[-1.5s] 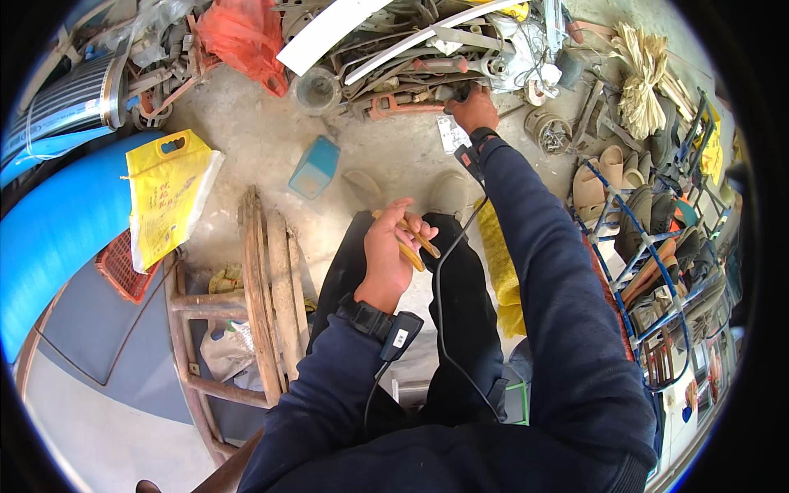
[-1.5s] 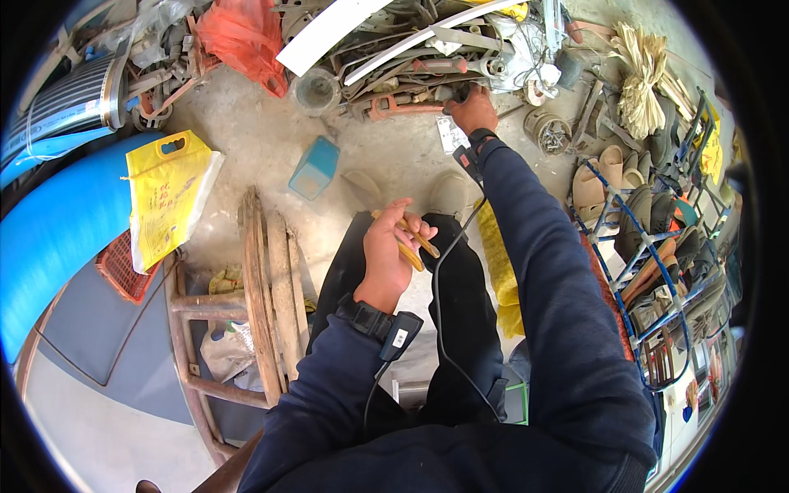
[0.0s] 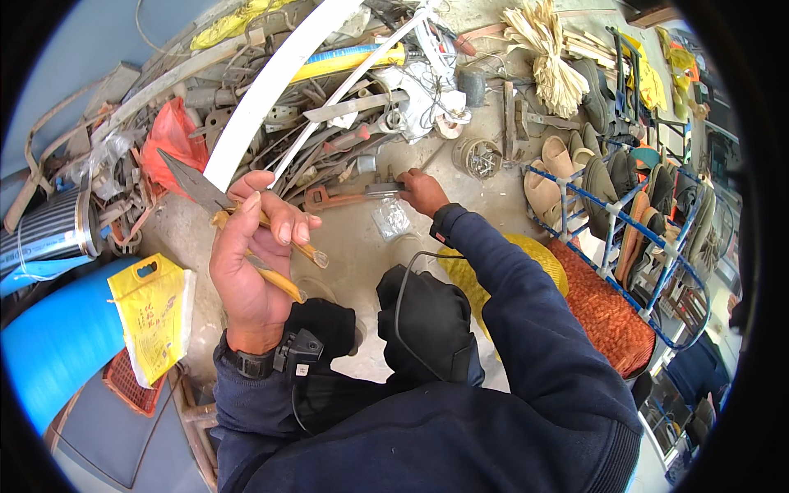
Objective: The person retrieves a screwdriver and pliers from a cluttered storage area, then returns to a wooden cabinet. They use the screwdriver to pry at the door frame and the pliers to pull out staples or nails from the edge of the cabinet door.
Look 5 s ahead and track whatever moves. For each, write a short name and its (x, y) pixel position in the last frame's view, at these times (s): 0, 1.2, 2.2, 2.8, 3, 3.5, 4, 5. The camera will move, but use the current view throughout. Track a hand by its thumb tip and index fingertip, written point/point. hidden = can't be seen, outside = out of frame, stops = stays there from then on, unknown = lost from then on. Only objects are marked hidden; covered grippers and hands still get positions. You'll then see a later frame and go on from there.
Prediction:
yellow-handled needle-nose pliers: (229, 216) (260, 188) (247, 201) (302, 239) (314, 282) hidden hidden hidden
long red-handled screwdriver: (446, 32) (446, 32) (450, 33) (548, 115) (605, 199) hidden hidden hidden
left hand: (246, 201)/(268, 177) (286, 181)/(300, 166) (274, 187)/(289, 174) (325, 236)/(328, 232) (343, 275)/(352, 273) unknown
right hand: (399, 196)/(401, 182) (460, 163)/(476, 141) (464, 46)/(465, 37) (548, 136)/(558, 137) (581, 223)/(581, 238) unknown

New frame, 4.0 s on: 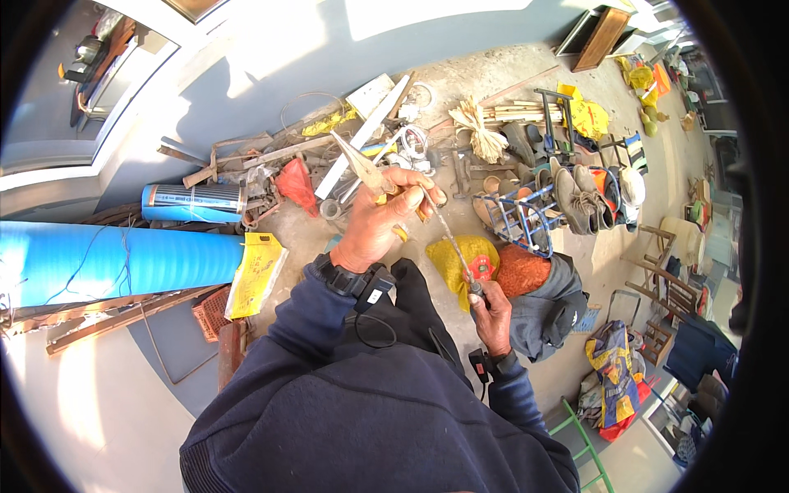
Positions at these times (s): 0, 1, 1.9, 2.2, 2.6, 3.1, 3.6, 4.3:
yellow-handled needle-nose pliers: (377, 187) (496, 296) (573, 354) (585, 377) (604, 372) (639, 319) (638, 288) (660, 235)
long red-handled screwdriver: (461, 259) (530, 387) (555, 419) (567, 427) (592, 422) (635, 380) (669, 334) (701, 276)
left hand: (413, 191)/(425, 187) (513, 300)/(511, 300) (579, 362)/(573, 361) (587, 383)/(583, 382) (607, 377)/(603, 377) (642, 322)/(637, 326) (642, 288)/(638, 289) (661, 242)/(658, 243)
right hand: (470, 296)/(475, 285) (510, 399)/(500, 397) (522, 432)/(512, 431) (541, 440)/(534, 440) (568, 435)/(561, 435) (622, 394)/(616, 396) (653, 347)/(647, 350) (688, 290)/(685, 292)

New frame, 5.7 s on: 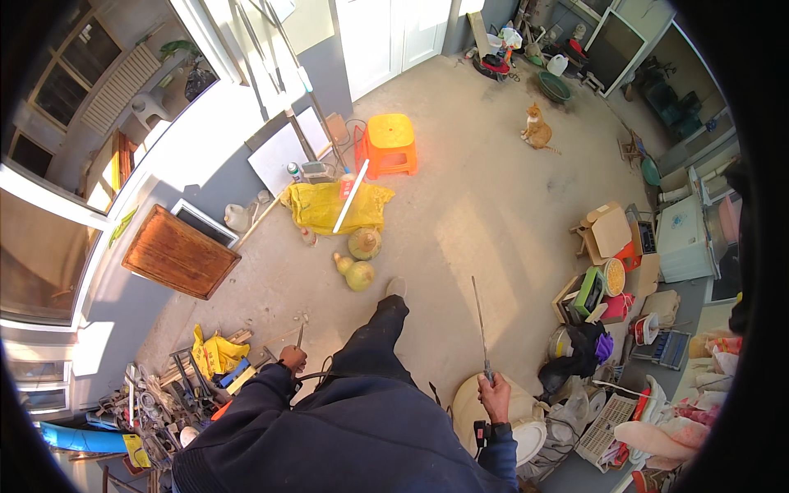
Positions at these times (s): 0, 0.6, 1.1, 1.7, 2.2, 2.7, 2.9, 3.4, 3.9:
yellow-handled needle-nose pliers: (298, 345) (402, 127) (440, 72) outside (430, 11) (437, 22) (431, 20) (423, 11) (403, 3)
long red-handled screwdriver: (483, 345) (498, 143) (499, 75) (450, 11) (437, 8) (444, 27) (437, 25) (431, 16) (411, 3)
white door with glass pane and lever handle: (423, 22) (423, 22) (423, 22) (423, 22) (423, 22) outside outside outside outside
left hand: (303, 352)/(303, 354) (408, 132)/(405, 136) (446, 74)/(445, 77) outside (434, 10)/(435, 12) (443, 21)/(444, 24) (437, 19)/(438, 22) (428, 11)/(429, 13) (405, 3)/(408, 1)
right hand: (481, 377)/(482, 385) (512, 164)/(517, 173) (514, 81)/(516, 88) (465, 12)/(465, 16) (442, 1)/(442, 4) outside outside outside outside

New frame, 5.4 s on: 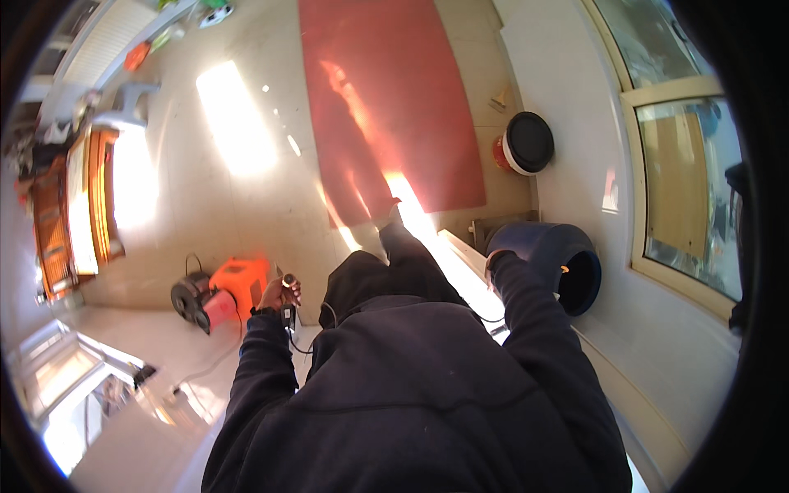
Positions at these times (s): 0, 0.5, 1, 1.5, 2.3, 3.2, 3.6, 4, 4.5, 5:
yellow-handled needle-nose pliers: (281, 279) (256, 193) (258, 185) (254, 195) (268, 199) (365, 12) outside (554, 27) (573, 78) (580, 91)
long red-handled screwdriver: (288, 288) (260, 203) (261, 196) (259, 206) (272, 211) (359, 23) outside (557, 41) (585, 98) (592, 111)
white door with glass pane and lever handle: (475, 283) (513, 419) (507, 424) (491, 435) (489, 433) (487, 424) stops
left hand: (288, 276)/(292, 284) (264, 195)/(266, 199) (266, 187)/(266, 194) (263, 196)/(263, 202) (275, 203)/(278, 208) (365, 22)/(368, 22) outside/(484, 0) (553, 31)/(555, 38) (578, 84)/(579, 94) (586, 100)/(585, 107)
right hand: (493, 284)/(498, 280) (466, 301)/(474, 299) (454, 375)/(466, 374) (416, 416)/(426, 416) (415, 421)/(416, 424) (460, 80)/(459, 84) (498, 14)/(489, 17) (581, 60)/(572, 58) (607, 112)/(608, 119) (611, 123)/(612, 131)

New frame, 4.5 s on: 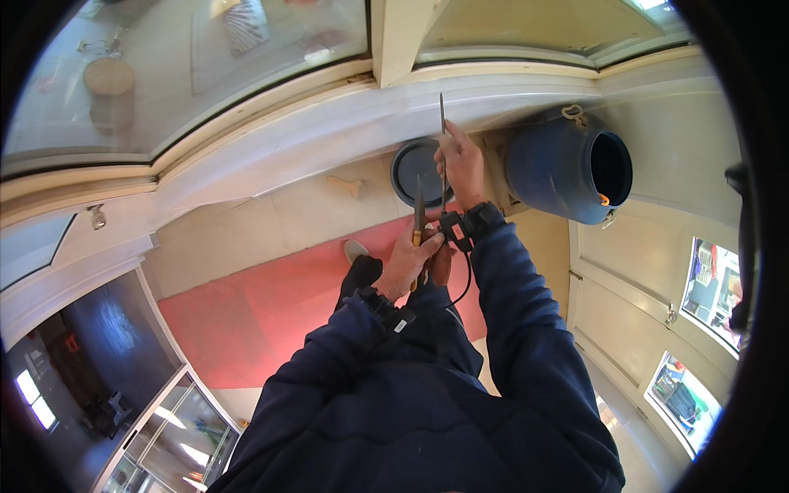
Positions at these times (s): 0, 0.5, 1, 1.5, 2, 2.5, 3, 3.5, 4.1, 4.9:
yellow-handled needle-nose pliers: (418, 229) (432, 209) (432, 204) (433, 206) (437, 208) (433, 212) (420, 212) (418, 210) (432, 206) (428, 204)
long red-handled screwdriver: (444, 203) (449, 174) (443, 172) (445, 173) (447, 173) (443, 176) (431, 177) (431, 176) (445, 174) (442, 173)
left hand: (440, 235)/(440, 215) (451, 205)/(450, 193) (448, 199)/(444, 190) (448, 200)/(445, 191) (452, 201)/(451, 194) (448, 205)/(449, 198) (434, 208)/(431, 194) (433, 206)/(439, 205) (448, 202)/(447, 192) (442, 204)/(440, 196)
right hand: (441, 139)/(440, 125) (446, 117)/(445, 105) (440, 114)/(441, 99) (439, 114)/(440, 100) (442, 113)/(438, 98) (433, 119)/(430, 105) (428, 118)/(425, 101) (431, 119)/(430, 100) (445, 115)/(443, 97) (445, 119)/(443, 100)

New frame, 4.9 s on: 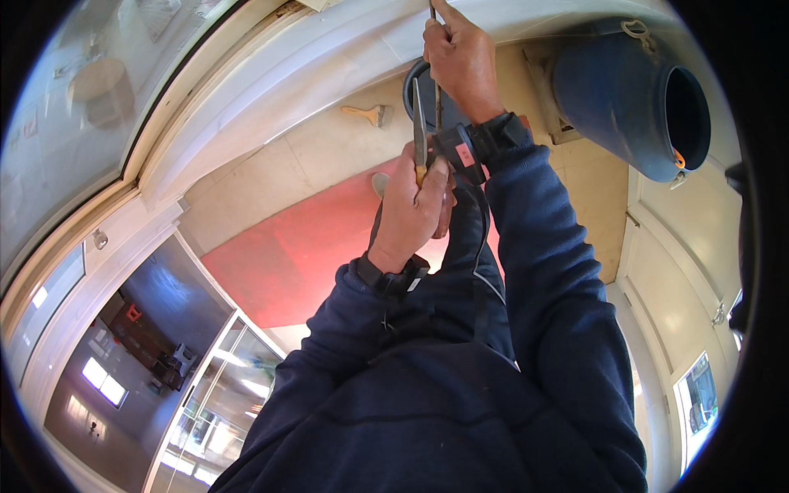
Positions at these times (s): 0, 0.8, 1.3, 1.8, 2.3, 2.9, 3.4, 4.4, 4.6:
yellow-handled needle-nose pliers: (420, 165) (370, 186) (377, 181) (387, 171) (381, 177) (381, 174) (370, 178) (368, 175) (364, 180)
long red-handled screwdriver: (439, 116) (385, 136) (394, 132) (408, 121) (398, 127) (401, 126) (391, 127) (389, 132) (381, 136)
left hand: (441, 166)/(441, 149) (394, 180)/(399, 170) (404, 176)/(405, 166) (407, 174)/(408, 162) (406, 172)/(410, 162) (406, 172)/(410, 168) (396, 175)/(399, 165) (383, 174)/(395, 170) (381, 183)/(399, 178)
right hand: (435, 32)/(429, 4) (378, 47)/(380, 22) (390, 43)/(391, 18) (399, 35)/(405, 11) (393, 42)/(395, 15) (395, 42)/(397, 16) (388, 38)/(390, 16) (379, 43)/(380, 19) (369, 52)/(368, 31)

